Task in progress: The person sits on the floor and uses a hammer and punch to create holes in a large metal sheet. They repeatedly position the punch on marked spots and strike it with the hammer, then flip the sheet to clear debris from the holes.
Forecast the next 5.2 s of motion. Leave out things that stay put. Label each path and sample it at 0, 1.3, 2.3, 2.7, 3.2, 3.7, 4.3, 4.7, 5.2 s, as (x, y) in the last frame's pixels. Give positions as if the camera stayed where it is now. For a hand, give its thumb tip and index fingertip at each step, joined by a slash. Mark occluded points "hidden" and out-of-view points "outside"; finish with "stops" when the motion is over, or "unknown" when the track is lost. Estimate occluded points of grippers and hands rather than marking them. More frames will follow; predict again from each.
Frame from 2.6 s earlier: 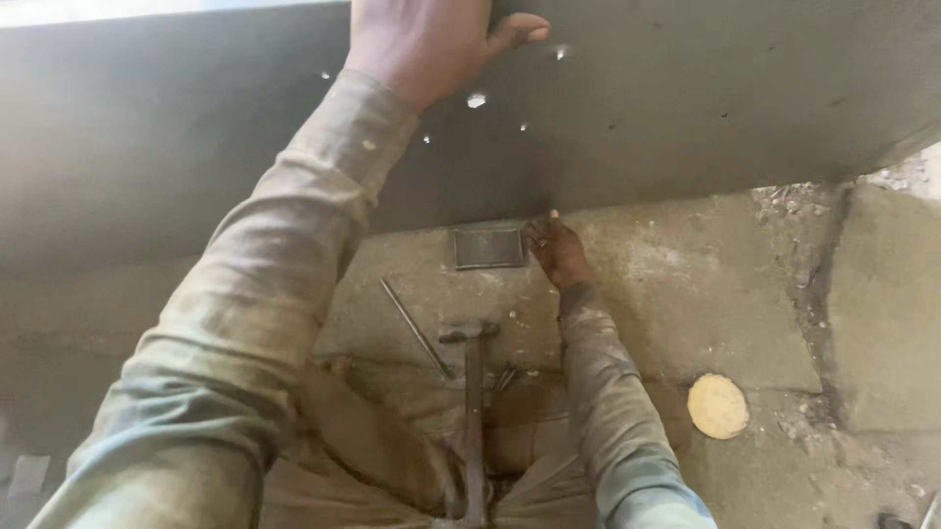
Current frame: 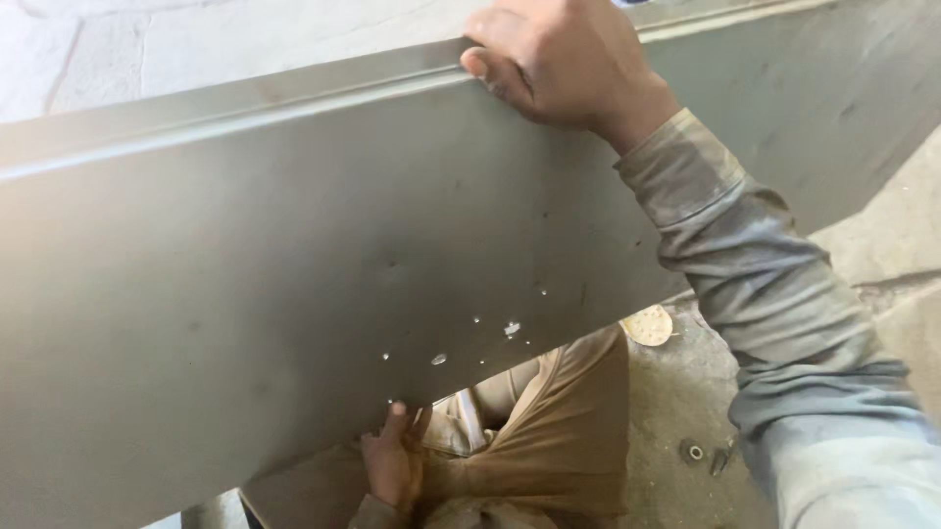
large perforated metal sheet: (419, 264) (316, 212) (338, 210) (338, 211) (365, 247) stops
ball-peen hammer with shiny head: (448, 398) (448, 398) (448, 398) (448, 398) (448, 398) (448, 398) (448, 390) (453, 390) (468, 412)
long thin metal punch rod: (380, 363) (380, 363) (380, 363) (380, 363) (380, 363) (395, 379) (366, 366) (341, 299) (549, 335)
small dark rectangular metal tray: (381, 261) (381, 261) (381, 261) (403, 297) (440, 317) stops
left hand: (392, 403)/(386, 392) (342, 299)/(367, 297) (285, 284)/(291, 287) (284, 292)/(306, 289) (335, 324)/(346, 339) (377, 368)/(370, 371) (346, 365)/(342, 364) (320, 326)/(318, 338) (512, 385)/(510, 380)

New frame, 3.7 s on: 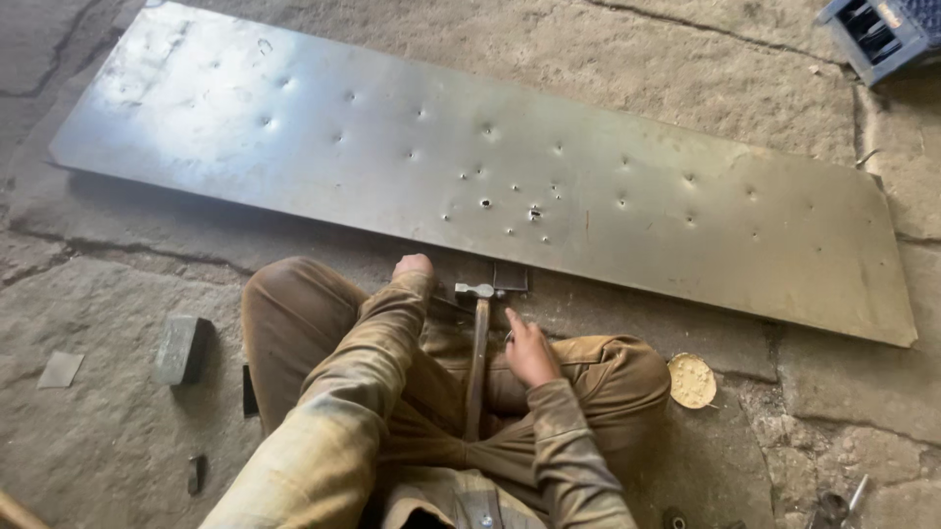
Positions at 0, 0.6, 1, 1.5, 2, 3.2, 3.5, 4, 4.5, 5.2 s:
ball-peen hammer with shiny head: (478, 353) (488, 346) (496, 356) (508, 393) stops
long thin metal punch rod: (445, 304) (432, 289) (474, 269) (638, 403) (643, 265) (596, 209) (605, 236) (606, 239) (596, 266) (587, 254)
left hand: (434, 283)/(425, 280) (413, 274)/(410, 269) (434, 272)/(422, 274) (570, 421)/(568, 409) (368, 324)/(366, 313) (364, 295)/(365, 288) (370, 298)/(371, 291) (368, 300)/(369, 294) (331, 407)/(305, 381) (345, 408)/(319, 383)
right hand: (500, 351)/(500, 315) (477, 377)/(504, 330) (492, 371)/(504, 337) (601, 390)/(565, 379) (631, 253)/(616, 259) (580, 225)/(575, 235) (574, 243)/(572, 249) (578, 244)/(573, 249) (573, 253)/(569, 255) (566, 247)/(555, 250)

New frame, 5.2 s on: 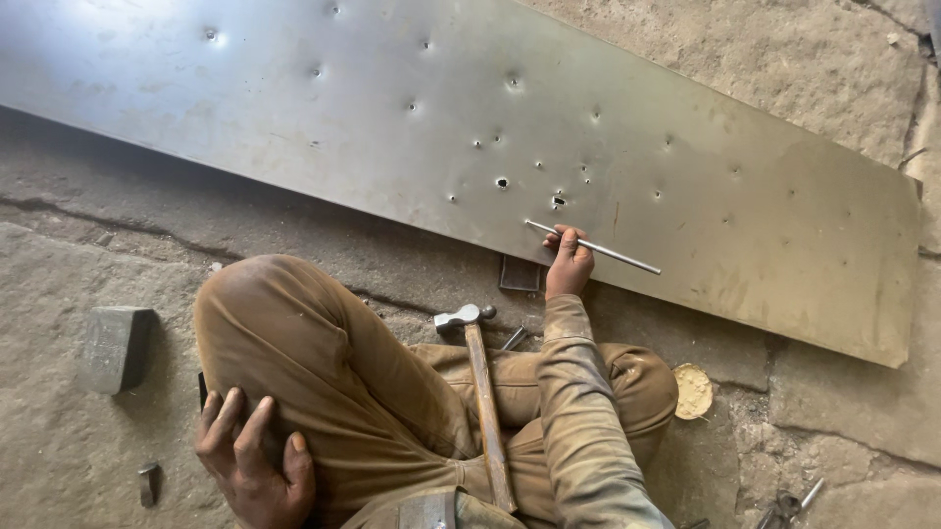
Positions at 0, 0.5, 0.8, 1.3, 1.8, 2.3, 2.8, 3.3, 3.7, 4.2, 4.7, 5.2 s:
long thin metal punch rod: (593, 247) (582, 258) (509, 177) (595, 200) (548, 198) (565, 172) (551, 185) (536, 198) (525, 208) (474, 260) (518, 250) (556, 174)
left hand: (297, 431)/(265, 401) (295, 438)/(266, 406) (298, 437)/(271, 404) (301, 438)/(273, 405) (327, 442)/(297, 410) (334, 421)/(301, 390) (301, 387)/(270, 366) unknown
right hand: (569, 232)/(556, 231) (565, 227)/(551, 227) (522, 202)/(524, 208) (556, 205)/(548, 209) (518, 186)/(502, 190) (543, 161)/(532, 162) (389, 22)/(392, 26) (325, 25)/(330, 26) (487, 204)/(483, 203) (473, 225)/(472, 225) (482, 232)/(477, 232) (526, 165)/(512, 173)

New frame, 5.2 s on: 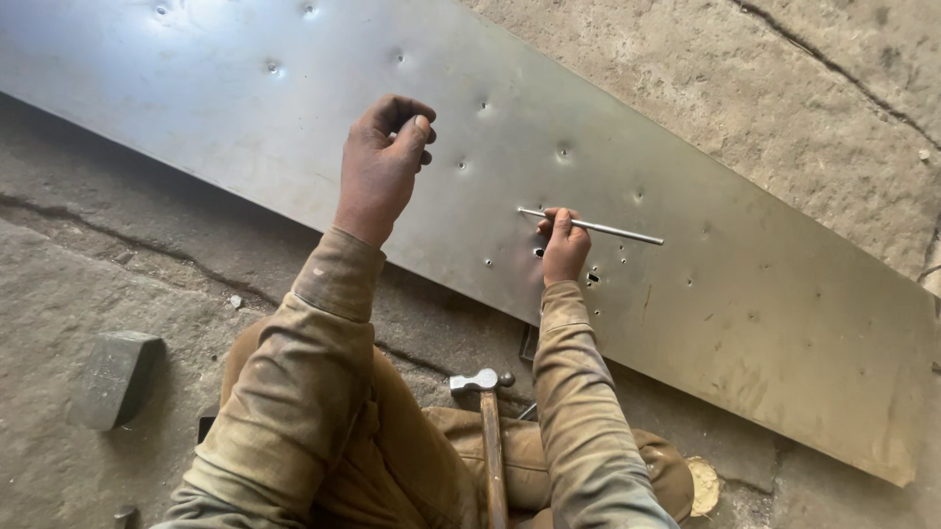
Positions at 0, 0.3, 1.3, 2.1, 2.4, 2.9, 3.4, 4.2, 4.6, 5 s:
long thin metal punch rod: (590, 226) (523, 145) (646, 252) (636, 208) (598, 268) (623, 255) (671, 294) (659, 292) (670, 261) (649, 291)
left hand: (424, 118)/(433, 118) (426, 121)/(434, 118) (428, 130)/(436, 132) (439, 136)/(446, 138) (439, 138)/(444, 140) (439, 146)/(444, 150) (443, 156)/(443, 158) (446, 168)/(446, 168) (445, 170)/(445, 170) (451, 179)/(449, 172)
right hand: (563, 212)/(547, 217) (514, 173)/(516, 185) (619, 227)/(600, 228) (594, 208)/(583, 216) (571, 238)/(569, 234) (592, 225)/(582, 227) (654, 272)/(635, 268) (620, 261)/(611, 260) (636, 246)/(620, 251) (621, 270)/(602, 269)

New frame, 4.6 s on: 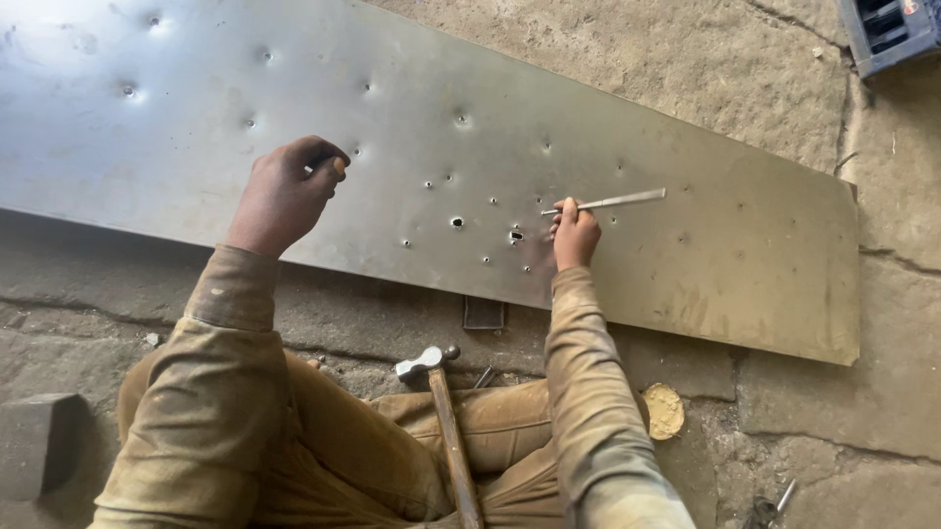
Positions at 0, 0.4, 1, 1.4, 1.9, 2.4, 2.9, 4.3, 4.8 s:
long thin metal punch rod: (603, 203) (589, 237) (536, 160) (572, 199) (549, 191) (596, 228) (563, 257) (545, 247) (608, 507)
left hand: (338, 160)/(341, 160) (345, 168)/(344, 161) (351, 174)/(350, 169) (351, 180)/(352, 174) (353, 182)/(353, 179) (354, 189)/(356, 186) (349, 189)/(351, 186) (361, 194)/(359, 188) (395, 215)/(385, 201)
right hand: (568, 196)/(555, 204) (558, 223)/(541, 226) (525, 194)/(524, 204) (527, 211)/(519, 214) (535, 207)/(528, 214) (546, 225)/(534, 228) (528, 234)/(521, 238) (531, 238)/(528, 238) (608, 527)/(612, 514)

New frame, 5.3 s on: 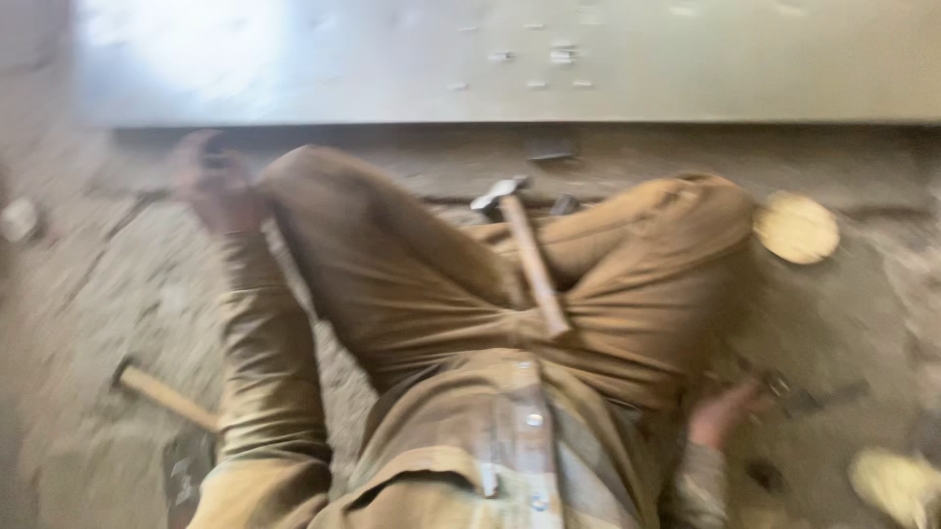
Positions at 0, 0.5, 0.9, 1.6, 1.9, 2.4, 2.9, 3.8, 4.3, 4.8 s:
large perforated metal sheet: (493, 37) (493, 37) (493, 37) (471, 13) (476, 9) (466, 12) outside outside outside outside
ball-peen hammer with shiny head: (531, 256) (521, 223) (515, 278) (515, 278) (515, 278) (515, 278) (515, 278) (515, 278) (515, 278) (527, 278)
gray metal block: (200, 275) (200, 275) (197, 256) (449, 165) (425, 160) (425, 160) (425, 160) (434, 143) (479, 69) hidden
left hand: (253, 165)/(250, 156) (239, 293)/(206, 295) (218, 243)/(202, 261) (431, 160)/(450, 134) (357, 97)/(342, 119) (365, 94)/(360, 111) (380, 63)/(380, 81) (364, 27)/(376, 59) (357, 16)/(372, 41) (420, 94)/(424, 107)
right hand: (717, 375)/(756, 362) (508, 250)/(501, 196) (578, 266)/(581, 221) (675, 109)/(664, 124) (732, 113)/(704, 120) (752, 111)/(724, 118) (718, 83)/(713, 78) (425, 171)/(422, 148) (491, 99)/(488, 49) (512, 280)/(528, 233)

